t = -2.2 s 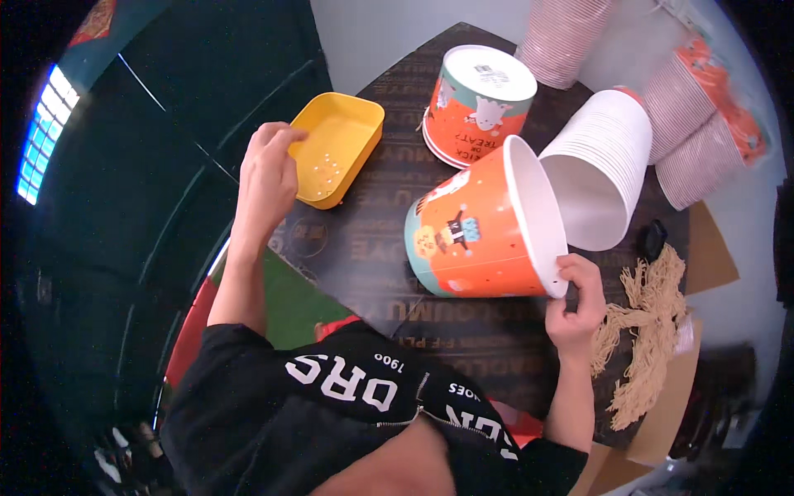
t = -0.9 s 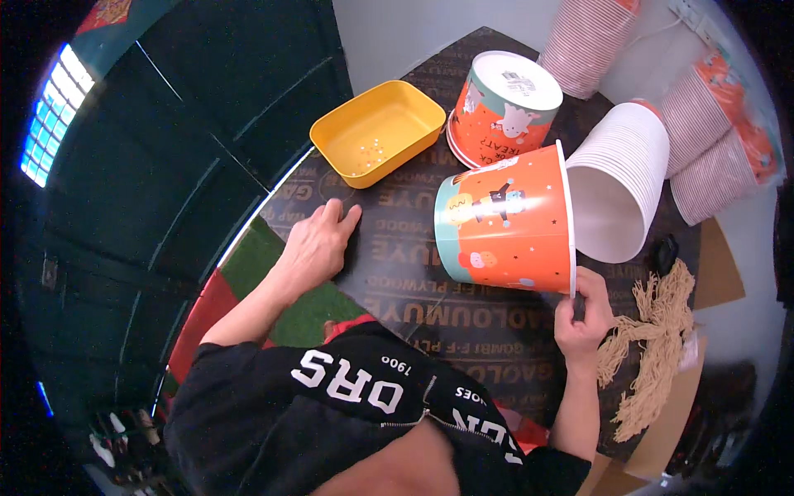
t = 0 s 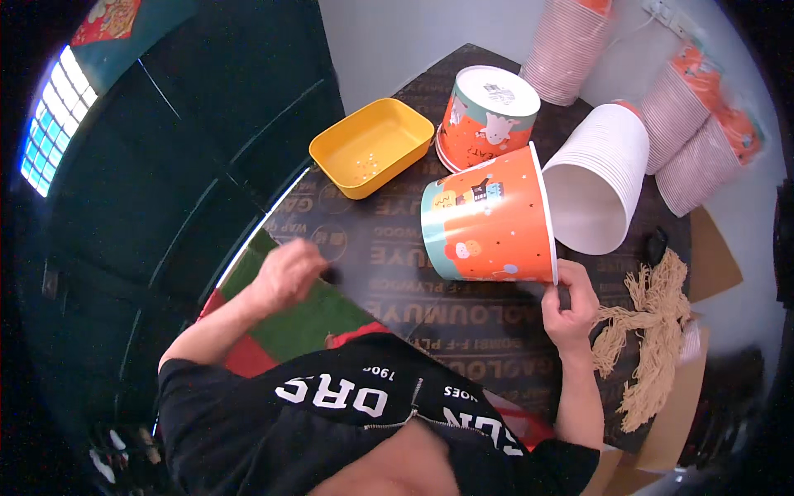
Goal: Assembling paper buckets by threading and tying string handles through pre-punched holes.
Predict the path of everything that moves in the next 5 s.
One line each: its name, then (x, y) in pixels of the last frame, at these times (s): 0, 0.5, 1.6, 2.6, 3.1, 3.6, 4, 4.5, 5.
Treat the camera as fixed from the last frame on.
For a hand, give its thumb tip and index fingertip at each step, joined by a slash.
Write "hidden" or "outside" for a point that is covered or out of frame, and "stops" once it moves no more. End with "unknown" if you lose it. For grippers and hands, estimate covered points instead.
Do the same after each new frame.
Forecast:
orange Halloween paper bucket: (491, 219) (487, 219) (500, 237) (530, 243) (546, 231) (534, 238) (512, 222) stops
left hand: (316, 267)/(322, 260) (351, 149)/(362, 141) (468, 281)/(514, 245) (500, 257)/(510, 250) (525, 232)/(532, 223) (513, 222)/(523, 206) (491, 210)/(504, 189) (492, 232)/(508, 203) (492, 241)/(512, 213)
right hand: (554, 286)/(554, 274) (541, 286)/(547, 273) (558, 276)/(539, 262) (556, 292)/(538, 276) (533, 296)/(536, 275) (557, 289)/(551, 280) (524, 299)/(526, 291) (519, 299)/(521, 288) (524, 294)/(524, 278)

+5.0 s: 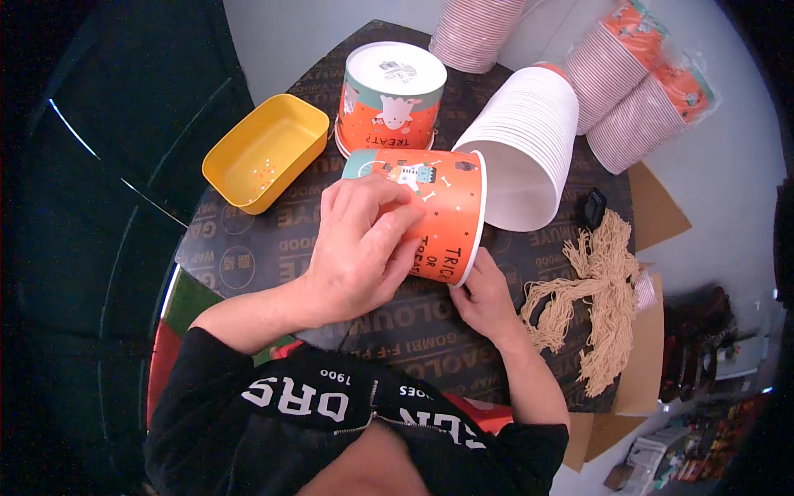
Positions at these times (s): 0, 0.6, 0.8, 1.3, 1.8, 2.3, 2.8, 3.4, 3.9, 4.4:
orange Halloween paper bucket: (419, 211) (426, 207) (428, 207) (432, 219) (436, 207) (413, 210) (404, 249) (415, 243) (428, 226) (425, 223)
left hand: (402, 242)/(418, 211) (408, 252)/(426, 213) (410, 257)/(426, 223) (420, 277)/(427, 262) (427, 293)/(432, 280) (371, 212)/(373, 183) (384, 233)/(363, 153) (395, 287)/(394, 180) (403, 290)/(430, 193) (403, 278)/(433, 214)
right hand: (453, 282)/(449, 267) (456, 278)/(449, 263) (458, 277)/(451, 261) (464, 270)/(460, 256) (499, 217)/(485, 206) (461, 267)/(463, 260) (451, 295)/(443, 282) (504, 249)/(472, 246) (502, 249)/(477, 244) (481, 260)/(468, 250)

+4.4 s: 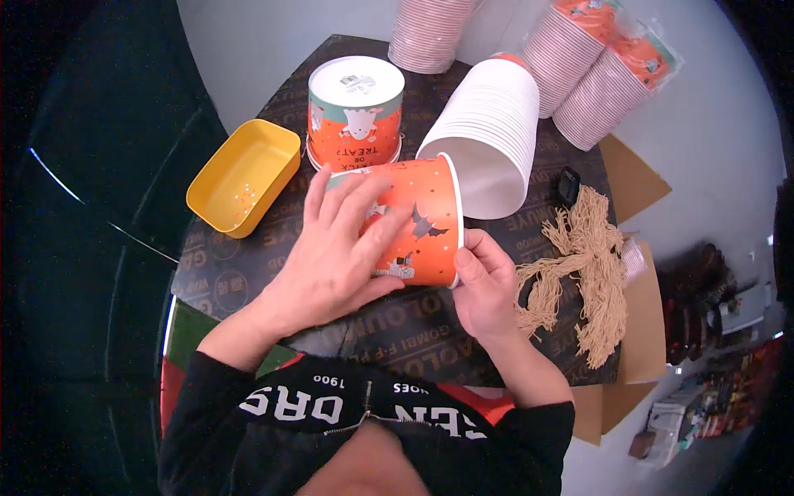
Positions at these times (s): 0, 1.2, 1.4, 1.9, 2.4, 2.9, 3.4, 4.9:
orange Halloween paper bucket: (399, 223) (435, 217) (435, 218) (431, 215) (429, 210) (426, 226) (383, 232) (383, 232)
left hand: (386, 278)/(404, 213) (397, 271)/(400, 264) (393, 270)/(398, 266) (388, 270)/(388, 266) (294, 201)/(290, 200) (226, 169)/(221, 173) (243, 170)/(245, 129) (314, 210)/(330, 209)
right hand: (457, 250)/(444, 243) (408, 282)/(417, 277) (404, 282)/(413, 276) (395, 282)/(405, 277) (452, 263)/(460, 265) (445, 290)/(451, 285) (503, 279)/(508, 268) (576, 275)/(570, 277)

